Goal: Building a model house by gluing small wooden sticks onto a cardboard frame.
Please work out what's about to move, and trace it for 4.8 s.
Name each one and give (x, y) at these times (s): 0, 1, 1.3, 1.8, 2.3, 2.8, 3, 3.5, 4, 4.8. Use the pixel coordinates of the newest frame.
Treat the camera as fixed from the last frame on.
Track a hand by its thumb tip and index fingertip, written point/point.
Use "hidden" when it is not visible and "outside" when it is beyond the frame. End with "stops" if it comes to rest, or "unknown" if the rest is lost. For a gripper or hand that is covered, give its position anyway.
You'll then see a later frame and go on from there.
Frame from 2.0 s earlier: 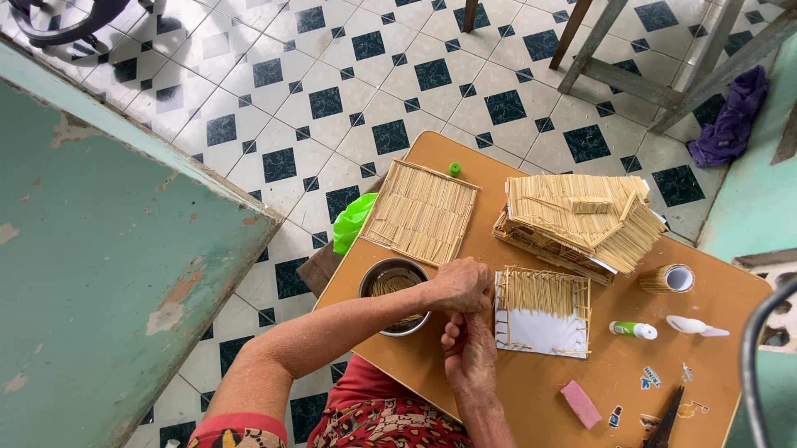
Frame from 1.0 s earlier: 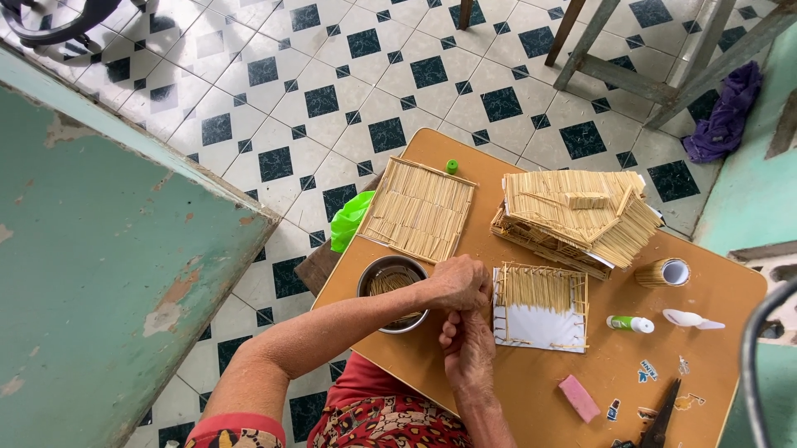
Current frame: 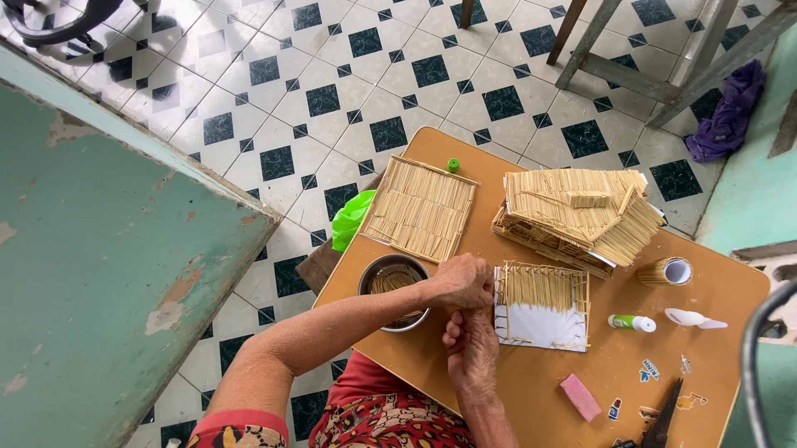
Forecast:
left hand: (485, 296)/(487, 297) (481, 283)/(487, 295) (481, 288)/(485, 295) (482, 287)/(487, 296) (480, 290)/(486, 298) (480, 290)/(483, 298) (479, 289)/(484, 298) (477, 276)/(496, 268) (475, 289)/(497, 280) (478, 294)/(487, 286)

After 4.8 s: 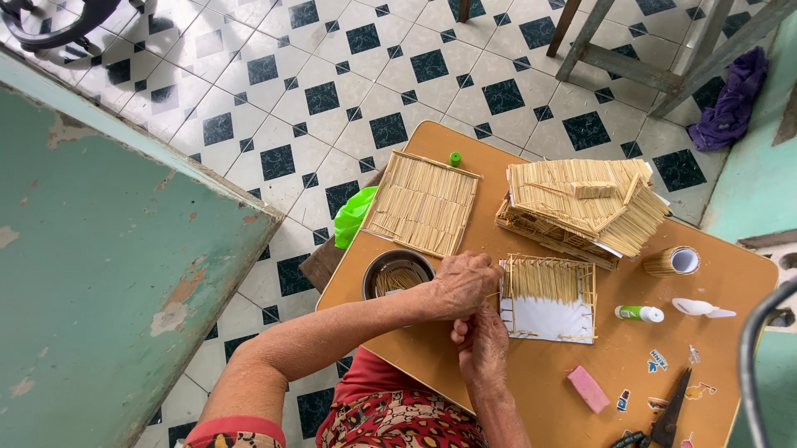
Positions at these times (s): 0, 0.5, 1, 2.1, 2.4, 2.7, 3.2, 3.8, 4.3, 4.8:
left hand: (483, 287)/(492, 279) (481, 287)/(490, 279) (487, 285)/(488, 283) (481, 291)/(479, 290) (483, 289)/(480, 290) (483, 291)/(482, 288) (484, 290)/(481, 285) (481, 290)/(482, 287) stops
right hand: (473, 295)/(472, 309) (477, 295)/(473, 309) (475, 296)/(468, 307) (483, 287)/(462, 294) (483, 285)/(462, 293) (479, 286)/(467, 297) stops

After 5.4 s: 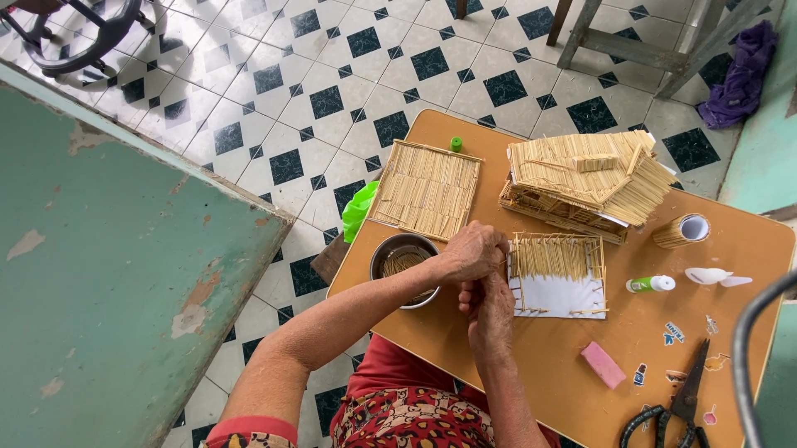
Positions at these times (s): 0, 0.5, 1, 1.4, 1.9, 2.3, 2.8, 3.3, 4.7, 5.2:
thin wooden stick: hidden hidden hidden hidden hidden hidden hidden hidden (512, 239) (486, 238)
left hand: (497, 253)/(510, 257) (496, 252)/(508, 257) (496, 256)/(510, 262) (496, 253)/(502, 257) (503, 260)/(502, 258) (504, 261)/(503, 259) (506, 257)/(504, 256) (506, 258)/(502, 257) (502, 242)/(501, 247) (482, 246)/(494, 242)

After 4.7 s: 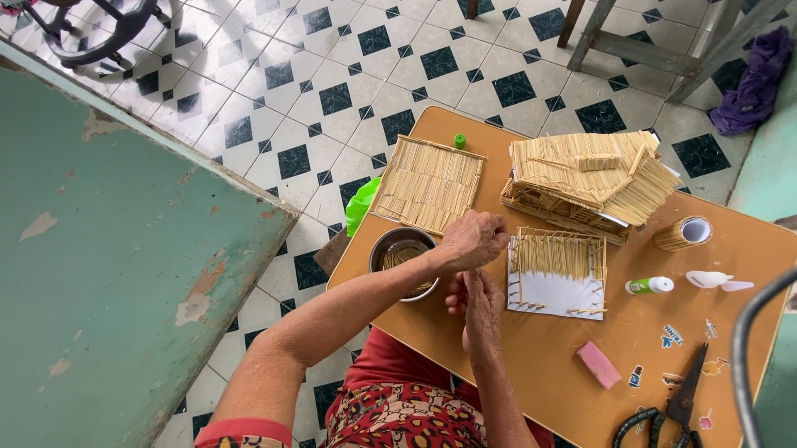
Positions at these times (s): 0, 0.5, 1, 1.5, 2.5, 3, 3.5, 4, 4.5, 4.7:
green and white glue stick: (649, 285) (649, 285) (649, 285) (649, 285) (649, 285) (683, 306) (583, 329) (538, 323) (530, 315) (539, 317)
thin wooden stick: (511, 236) (484, 234) (490, 251) (493, 252) (515, 279) (523, 286) (524, 306) (511, 303) stops
left hand: (501, 239)/(500, 244) (480, 242)/(492, 238) (499, 235)/(497, 231) (491, 261)/(490, 262) (510, 280)/(511, 284) (519, 306)/(517, 298) (522, 315)/(524, 308) (509, 307)/(511, 301) (499, 300)/(503, 297) (500, 301)/(502, 298)
right hand: (471, 264)/(458, 277) (471, 267)/(461, 278) (486, 274)/(478, 280) (483, 279)/(474, 286) (686, 322)/(703, 318) (671, 298)/(684, 293) (572, 334)/(590, 321) (528, 331)/(544, 308) (523, 324)/(537, 299) (535, 321)/(553, 302)

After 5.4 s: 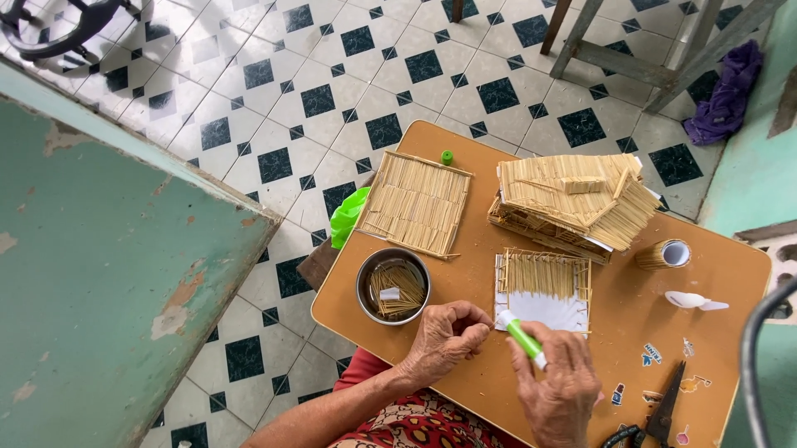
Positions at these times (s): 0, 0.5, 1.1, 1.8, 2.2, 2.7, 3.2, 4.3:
green and white glue stick: (523, 340) (514, 338) (520, 335) (565, 332) (605, 367) (581, 372) (575, 371) (566, 370)
thin wooden stick: (494, 326) (492, 325) (490, 321) (489, 317) (492, 273) (497, 272) (498, 271) (499, 281)
left hand: (486, 328)/(491, 327) (483, 323)/(490, 328) (483, 326)/(487, 329) (481, 321)/(481, 323) (488, 288)/(488, 288) (489, 278)/(491, 280) (490, 280)/(493, 281) (484, 282)/(494, 286)
right hand: (516, 344)/(530, 326) (505, 345)/(521, 326) (511, 339)/(524, 321) (554, 330)/(573, 319) (587, 359)/(607, 352) (566, 366)/(584, 356) (562, 367)/(576, 357) (555, 366)/(569, 359)

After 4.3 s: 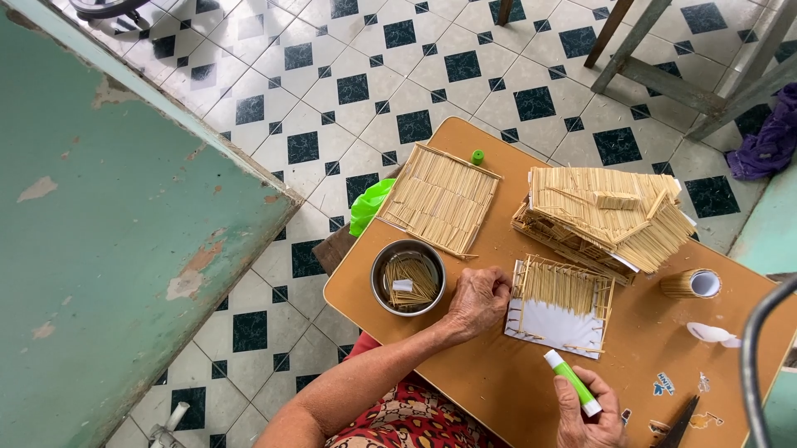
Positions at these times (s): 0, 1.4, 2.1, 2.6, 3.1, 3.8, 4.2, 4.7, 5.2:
thin wooden stick: (514, 285) (518, 280) (519, 277) (513, 276) (511, 271) (503, 286) (500, 297) (478, 309) (503, 255)
left hand: (499, 285)/(509, 290) (504, 281)/(518, 280) (498, 289)/(504, 286) (494, 284)/(511, 278) (506, 276)/(500, 278) (486, 288)/(487, 295) (488, 312)/(489, 312) (463, 333)/(470, 335) (487, 279)/(495, 278)

